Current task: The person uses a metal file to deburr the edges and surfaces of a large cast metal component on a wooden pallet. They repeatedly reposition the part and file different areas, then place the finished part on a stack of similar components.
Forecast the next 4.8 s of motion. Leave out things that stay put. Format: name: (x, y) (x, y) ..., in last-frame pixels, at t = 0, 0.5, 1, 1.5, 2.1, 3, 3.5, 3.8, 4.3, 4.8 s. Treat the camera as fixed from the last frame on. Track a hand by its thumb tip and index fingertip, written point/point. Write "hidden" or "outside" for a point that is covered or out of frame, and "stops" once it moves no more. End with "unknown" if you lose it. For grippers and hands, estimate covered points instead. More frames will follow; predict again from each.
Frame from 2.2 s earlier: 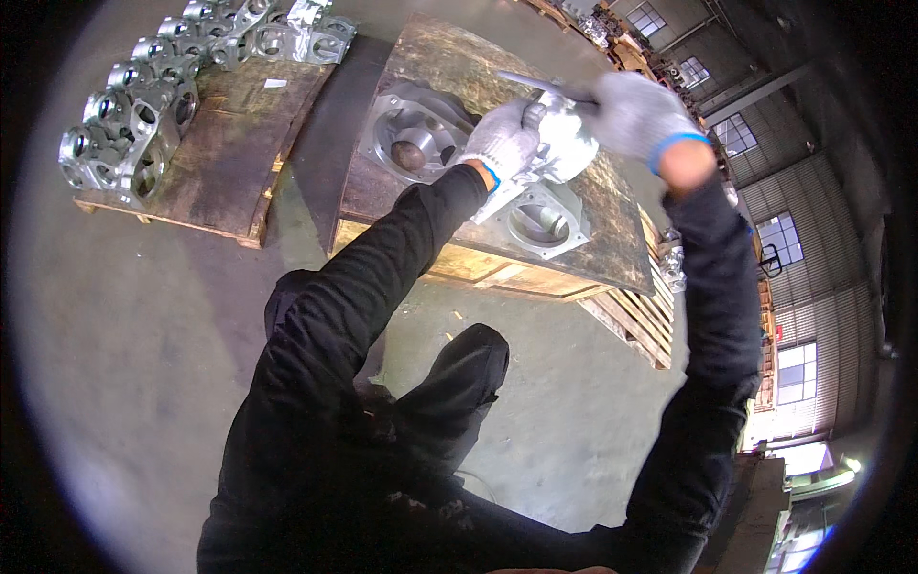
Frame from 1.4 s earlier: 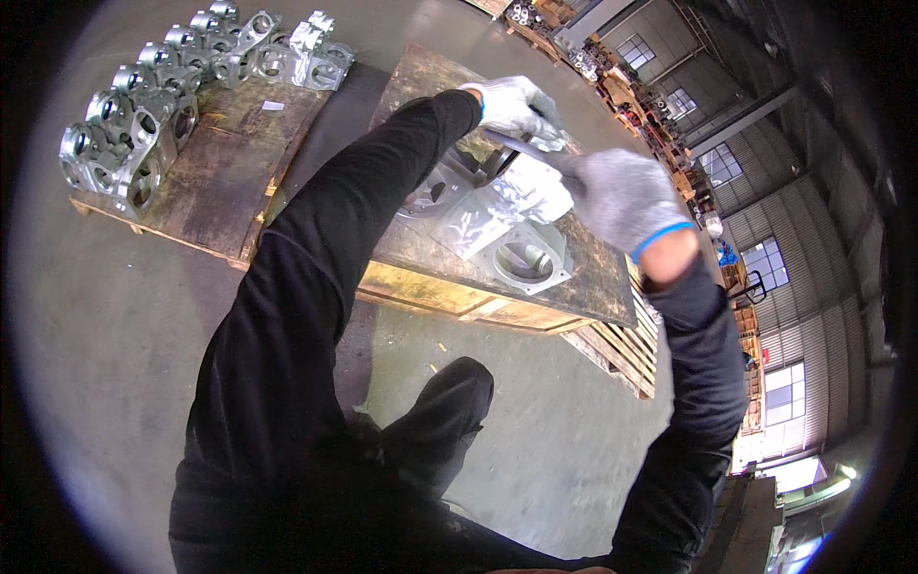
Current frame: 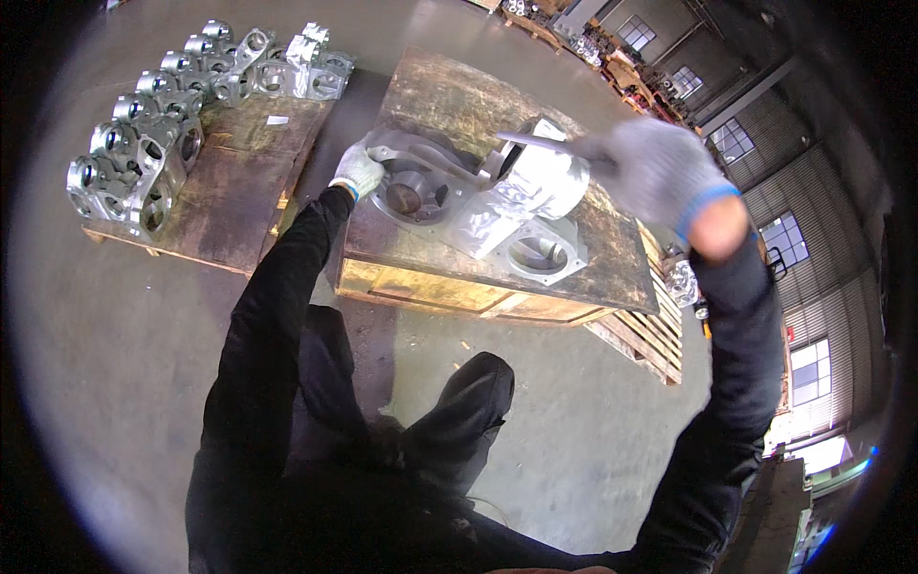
metal hand file: (556, 145) (549, 204) (569, 233) (555, 229) (561, 239) (565, 251) (546, 237) (543, 236) (532, 246) (512, 238)
large silver cast metal housing: (482, 198) (488, 224) (487, 242) (500, 245) (524, 265) (537, 265) (554, 263) (555, 264) (549, 257) (550, 250)
left hand: (377, 165)/(378, 131) (375, 219)/(362, 177) (380, 228)/(361, 180) (379, 234)/(361, 190) (378, 242)/(354, 186) (381, 242)/(352, 188) (377, 238)/(347, 187) (372, 241)/(349, 190) stops
right hand: (597, 170)/(590, 167) (606, 235)/(582, 212) (605, 260)/(583, 232) (607, 289)/(583, 257) (602, 292)/(587, 260) (591, 298)/(578, 267) (587, 292)/(573, 264) (582, 286)/(561, 257) (563, 289)/(548, 263) (539, 286)/(527, 263)

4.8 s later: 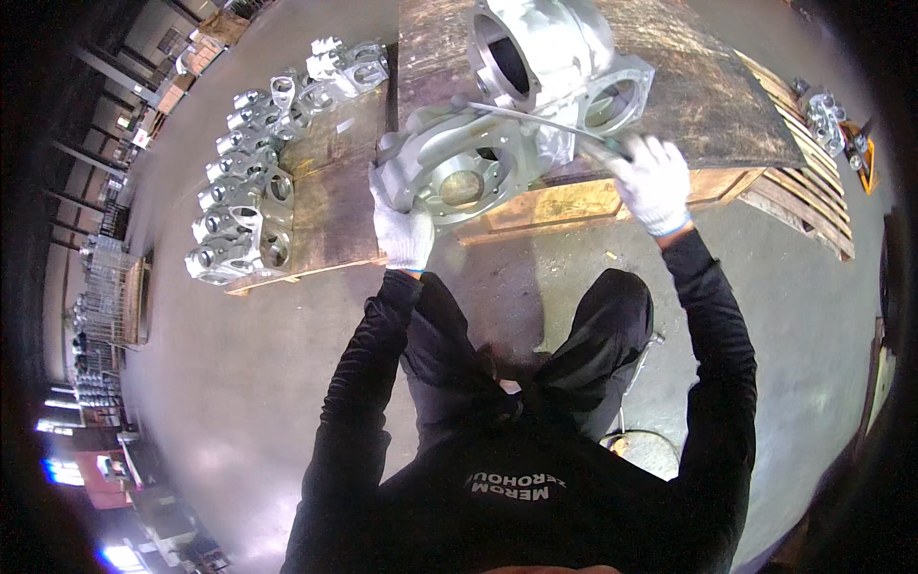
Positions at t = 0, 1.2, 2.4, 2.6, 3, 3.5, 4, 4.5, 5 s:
metal hand file: (551, 123) (530, 123) (497, 157) (454, 121) (444, 139) (439, 171) (410, 165) (412, 197) (511, 151)
large silver cast metal housing: (514, 121) (508, 120) (513, 115) (515, 112) (515, 113) (515, 113) (515, 110) (521, 110) (489, 122)
left hand: (418, 197)/(369, 164) (431, 198)/(376, 167) (445, 199)/(407, 175) (451, 198)/(414, 178) (450, 198)/(418, 181) (451, 193)/(416, 177) (452, 193)/(410, 168) (451, 180)/(421, 175) (478, 224)/(439, 207)
right hand: (617, 166)/(581, 143) (579, 184)/(567, 162) (509, 187)/(504, 152) (493, 188)/(481, 154) (480, 205)/(471, 166) (473, 217)/(454, 180) (455, 212)/(435, 179) (444, 232)/(418, 199) (544, 209)/(536, 169)

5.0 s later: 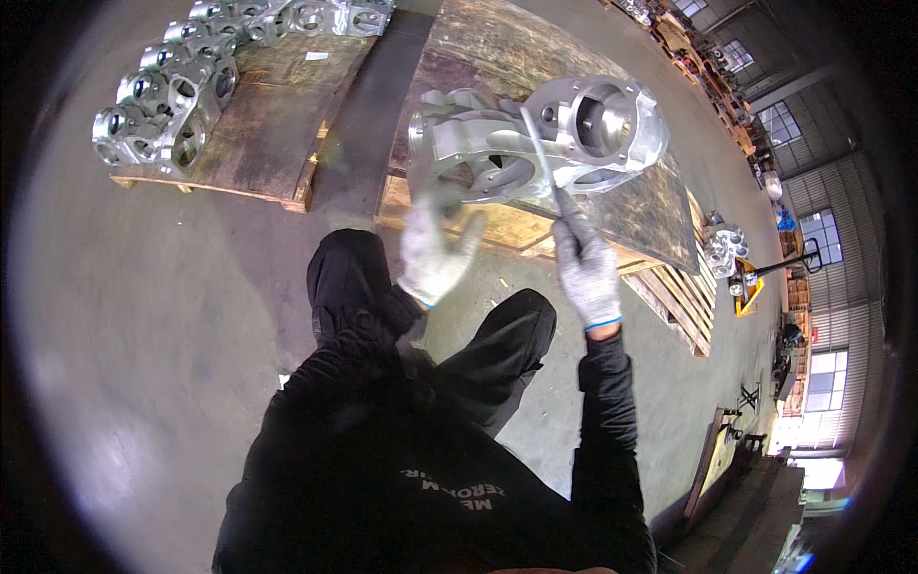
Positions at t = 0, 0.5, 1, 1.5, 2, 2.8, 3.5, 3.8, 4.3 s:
metal hand file: (549, 175) (582, 181) (588, 183) (593, 181) (584, 170) (523, 107) (516, 109) (500, 102) (504, 108)
left hand: (481, 215)/(458, 184) (573, 146)/(575, 189) (580, 151)/(578, 181) (579, 144)/(578, 185) (566, 140)/(566, 181) (461, 151)/(484, 122) (484, 158)/(485, 122) (484, 158)/(486, 121) (471, 156)/(477, 119)
right hand: (554, 230)/(558, 198) (610, 216)/(600, 187) (622, 218)/(612, 196) (614, 219)/(607, 198) (624, 211)/(611, 189) (533, 100)/(547, 100) (525, 104)/(543, 108) (522, 99)/(530, 110) (509, 120)/(511, 115)

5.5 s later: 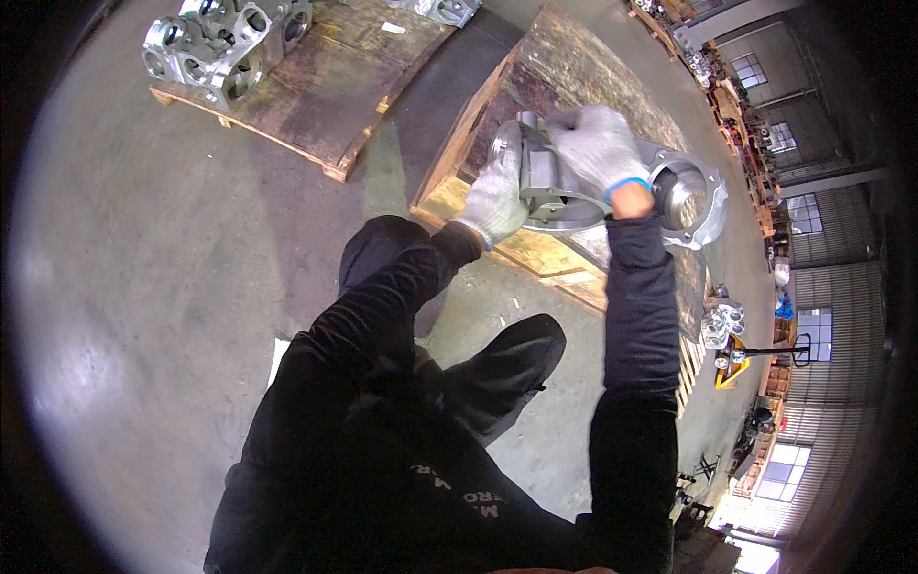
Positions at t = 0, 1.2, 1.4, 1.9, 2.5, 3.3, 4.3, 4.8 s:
metal hand file: (542, 131) (518, 110) (528, 106) (556, 97) (536, 94) (550, 99) (549, 119) (533, 136)
left hand: (518, 203)/(502, 140) (522, 196)/(510, 138) (516, 185)/(505, 128) (512, 160)/(497, 128) (509, 159)/(499, 129) (504, 158)/(495, 129) (501, 164)/(476, 123) (466, 242)/(467, 215)
right hand: (557, 124)/(558, 129) (535, 114)/(535, 108) (547, 121)/(539, 112) (584, 112)/(582, 101) (564, 107)/(552, 95) (573, 111)/(568, 99) (573, 141)/(560, 127) (572, 148)/(568, 140)

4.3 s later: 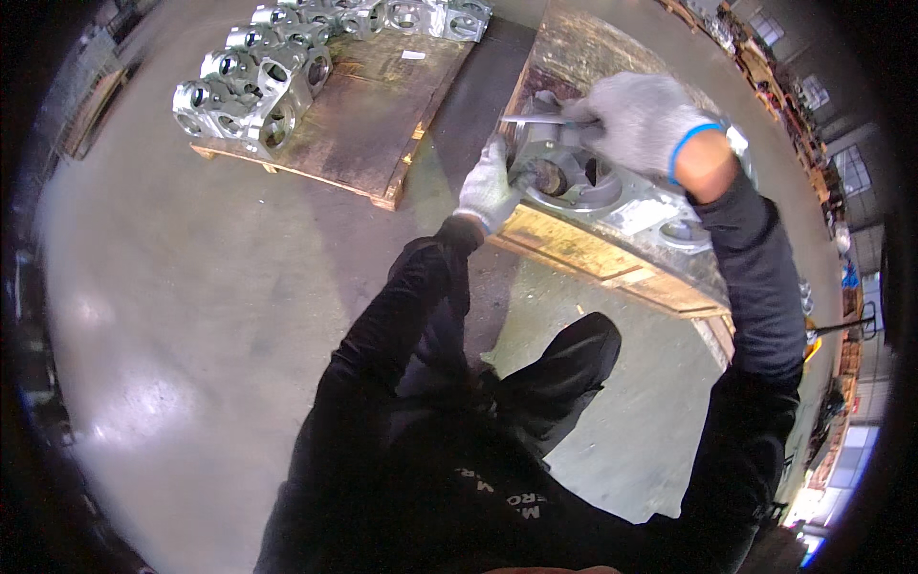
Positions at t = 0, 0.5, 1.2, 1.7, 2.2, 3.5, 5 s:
metal hand file: (559, 119) (543, 140) (531, 290) (536, 252) (543, 239) (577, 273) (585, 249)
large silver cast metal housing: (617, 187) (634, 178) stops
left hand: (530, 173)/(499, 136) (505, 255)/(503, 228) (500, 214)/(532, 232) (524, 192)/(519, 213) (537, 192)/(527, 215) (574, 213)/(575, 238) (586, 229)/(581, 233)
right hand: (587, 136)/(572, 125) (584, 144)/(579, 137) (554, 313)/(533, 314) (562, 276)/(543, 270) (556, 276)/(551, 256) (581, 313)/(584, 285) (588, 291)/(592, 265)

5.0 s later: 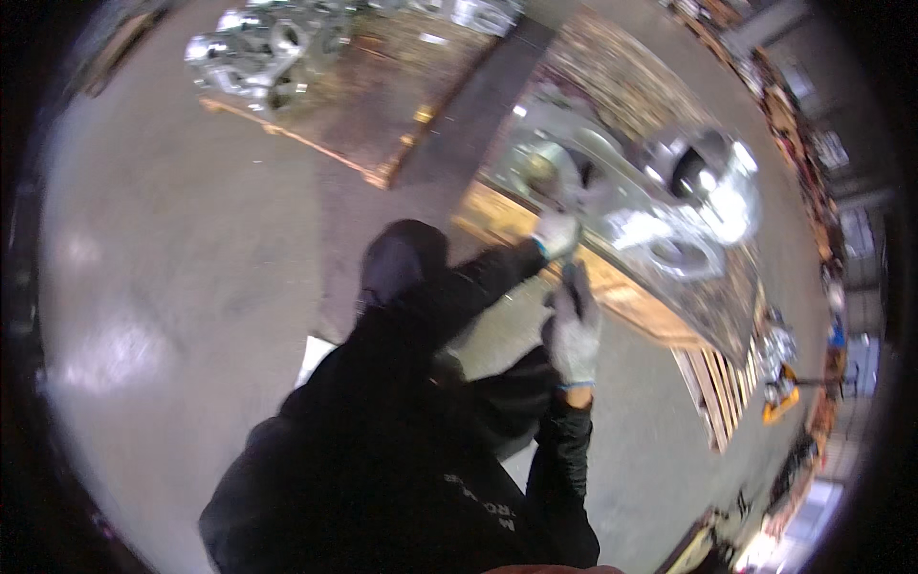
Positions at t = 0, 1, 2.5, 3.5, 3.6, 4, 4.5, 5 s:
metal hand file: (569, 255) (573, 234) (588, 220) (593, 222) (593, 222) (583, 216) stops
left hand: (575, 237)/(570, 240) (567, 192)/(562, 209) (567, 184)/(578, 212) (577, 188)/(592, 220) (578, 191)/(592, 223) (573, 189)/(591, 218) (565, 188)/(586, 211) (572, 187)/(589, 211)
right hand: (563, 298)/(572, 272) (584, 265)/(588, 244) (608, 243)/(607, 230) (615, 251)/(603, 228) (624, 255)/(610, 228) (621, 250)/(600, 222) (617, 247)/(606, 225) (616, 248)/(611, 231)

